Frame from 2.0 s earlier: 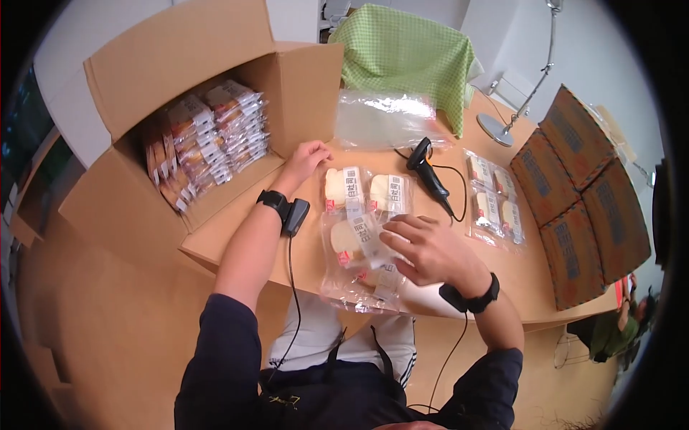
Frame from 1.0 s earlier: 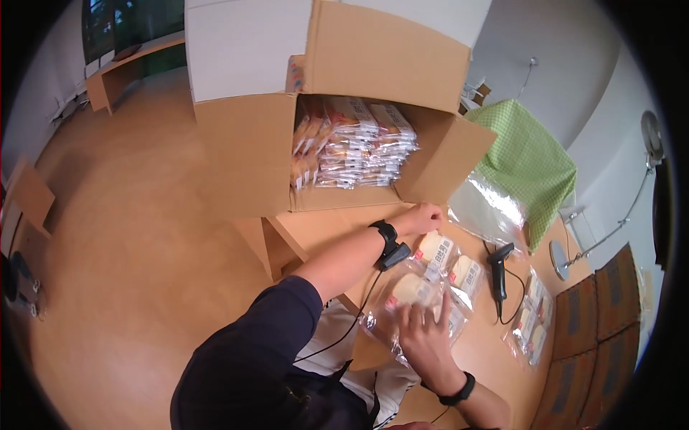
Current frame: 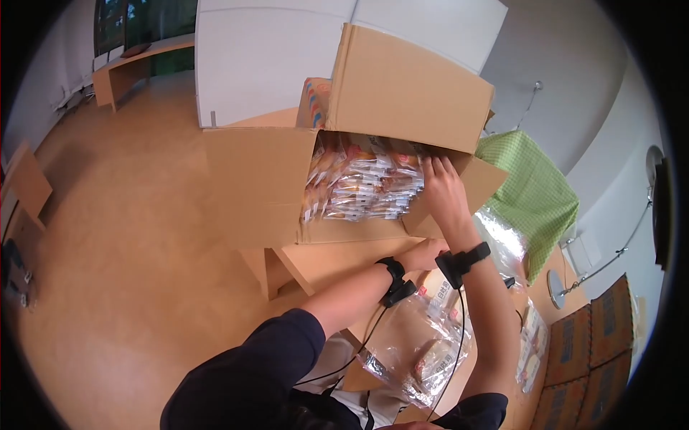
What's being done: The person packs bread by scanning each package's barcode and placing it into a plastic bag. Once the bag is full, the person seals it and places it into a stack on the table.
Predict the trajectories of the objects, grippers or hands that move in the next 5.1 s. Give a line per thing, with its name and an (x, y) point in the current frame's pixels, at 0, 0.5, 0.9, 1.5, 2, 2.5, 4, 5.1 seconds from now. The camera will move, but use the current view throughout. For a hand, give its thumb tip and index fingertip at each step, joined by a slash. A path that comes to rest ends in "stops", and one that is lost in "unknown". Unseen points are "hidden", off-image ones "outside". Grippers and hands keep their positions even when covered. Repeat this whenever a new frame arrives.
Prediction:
wrapped white bread slice: (435, 363) (435, 363) (435, 363) (440, 353) (456, 350) (453, 319) hidden hidden
clear plastic zip bag: (420, 332) (418, 338) (415, 343) (424, 331) (436, 335) (438, 338) (441, 337) (446, 340)
left hand: (448, 258)/(445, 254) (450, 260)/(453, 241) (446, 262)/(448, 258) (446, 258)/(444, 260) stops
right hand: (431, 185)/(429, 162) (405, 196)/(396, 159) (415, 287)/(411, 260) (401, 399)/(411, 376) (414, 381)/(448, 357) (476, 349)/(473, 330) (409, 391)/(410, 384) (430, 398)/(445, 376)

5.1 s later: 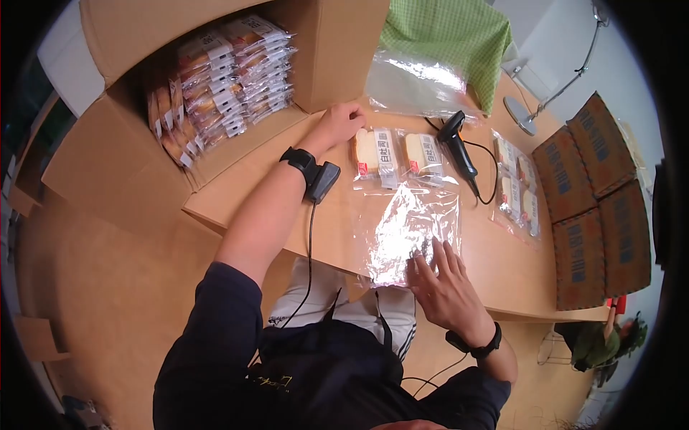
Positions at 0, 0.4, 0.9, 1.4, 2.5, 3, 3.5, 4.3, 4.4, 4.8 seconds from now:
wrapped white bread slice: (376, 154) (376, 154) (376, 154) (374, 153) (423, 299) (263, 44) (257, 34) (253, 29) (253, 29) hidden
clear plastic zip bag: (407, 210) (408, 211) (405, 207) (398, 203) (408, 201) (405, 208) (402, 208) (403, 232) (408, 203) (397, 206)
right hand: (420, 288)/(424, 255) (415, 284)/(422, 254) (406, 270)/(419, 233) (389, 194)/(385, 156) (486, 305)/(461, 280) (303, 58)/(253, 34) (272, 48)/(244, 25) (315, 225)/(274, 187) (359, 289)/(335, 263) (414, 294)/(403, 277)

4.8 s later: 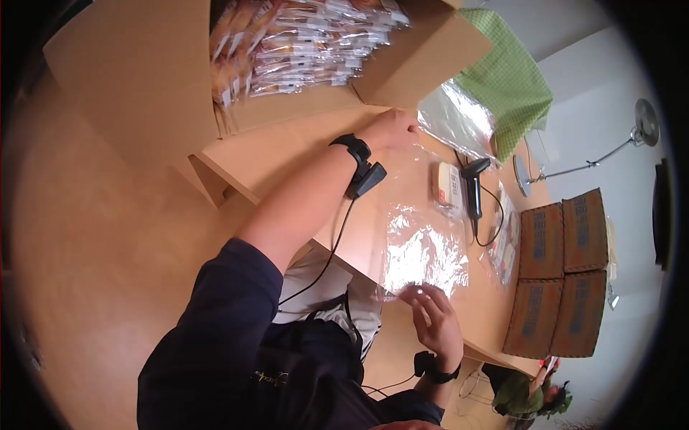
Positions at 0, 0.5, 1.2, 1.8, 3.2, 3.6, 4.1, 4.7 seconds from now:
wrapped white bread slice: (447, 185) (447, 185) (448, 243) (401, 58) (389, 2) (389, 2) (389, 2) hidden
clear plastic zip bag: (425, 226) (421, 228) (435, 216) (416, 224) (410, 244) (429, 243) (425, 241) (444, 237)
left hand: (409, 134)/(407, 137) (411, 132)/(408, 135) (413, 141)/(409, 139) (412, 135)/(410, 133) (411, 131)/(409, 127) (418, 150)/(408, 141) (418, 165)/(410, 154) (430, 173)/(421, 173)
right hand: (418, 309)/(415, 292) (428, 238)/(438, 217) (445, 289)/(454, 254) (463, 130)/(456, 101) (347, 103)/(356, 76) (467, 223)/(471, 228) (463, 243)/(468, 241) (484, 251)/(483, 229)

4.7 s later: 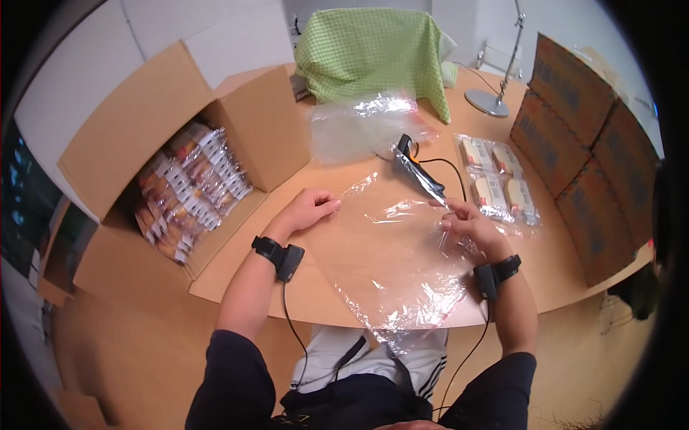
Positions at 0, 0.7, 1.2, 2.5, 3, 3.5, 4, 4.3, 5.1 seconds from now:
clear plastic zip bag: (393, 247) (359, 123) (361, 122) (372, 126) (367, 129) stops
left hand: (340, 204)/(337, 209) (308, 148)/(312, 151) (330, 128)/(315, 122) (421, 161)/(431, 144) (542, 177)/(546, 154) unknown
right hand: (444, 228)/(432, 207) (475, 204)/(436, 200) (453, 224)/(429, 226) (446, 230)/(429, 233) (446, 244)/(441, 252) (444, 244)/(438, 251) stops

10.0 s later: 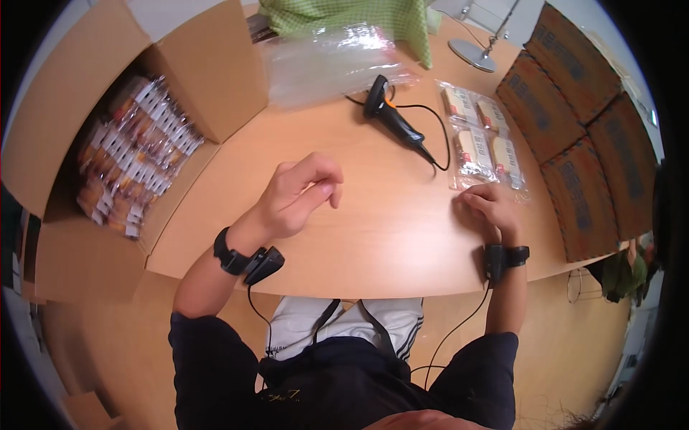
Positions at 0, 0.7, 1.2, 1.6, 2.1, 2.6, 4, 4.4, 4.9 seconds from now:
wrapped white bread slice: (473, 152) (473, 152) (473, 152) (473, 152) (473, 152) (473, 152) (476, 134) (484, 140) (477, 195)
left hand: (328, 185)/(338, 183) (104, 411)/(112, 397) unknown
right hand: (464, 195)/(459, 202) (464, 198)/(459, 204) (464, 197)/(459, 205) (464, 197)/(459, 205) (464, 198)/(457, 203) (478, 191)/(476, 190) (479, 176)/(484, 144) (485, 159)/(487, 135) (509, 213)/(511, 205)

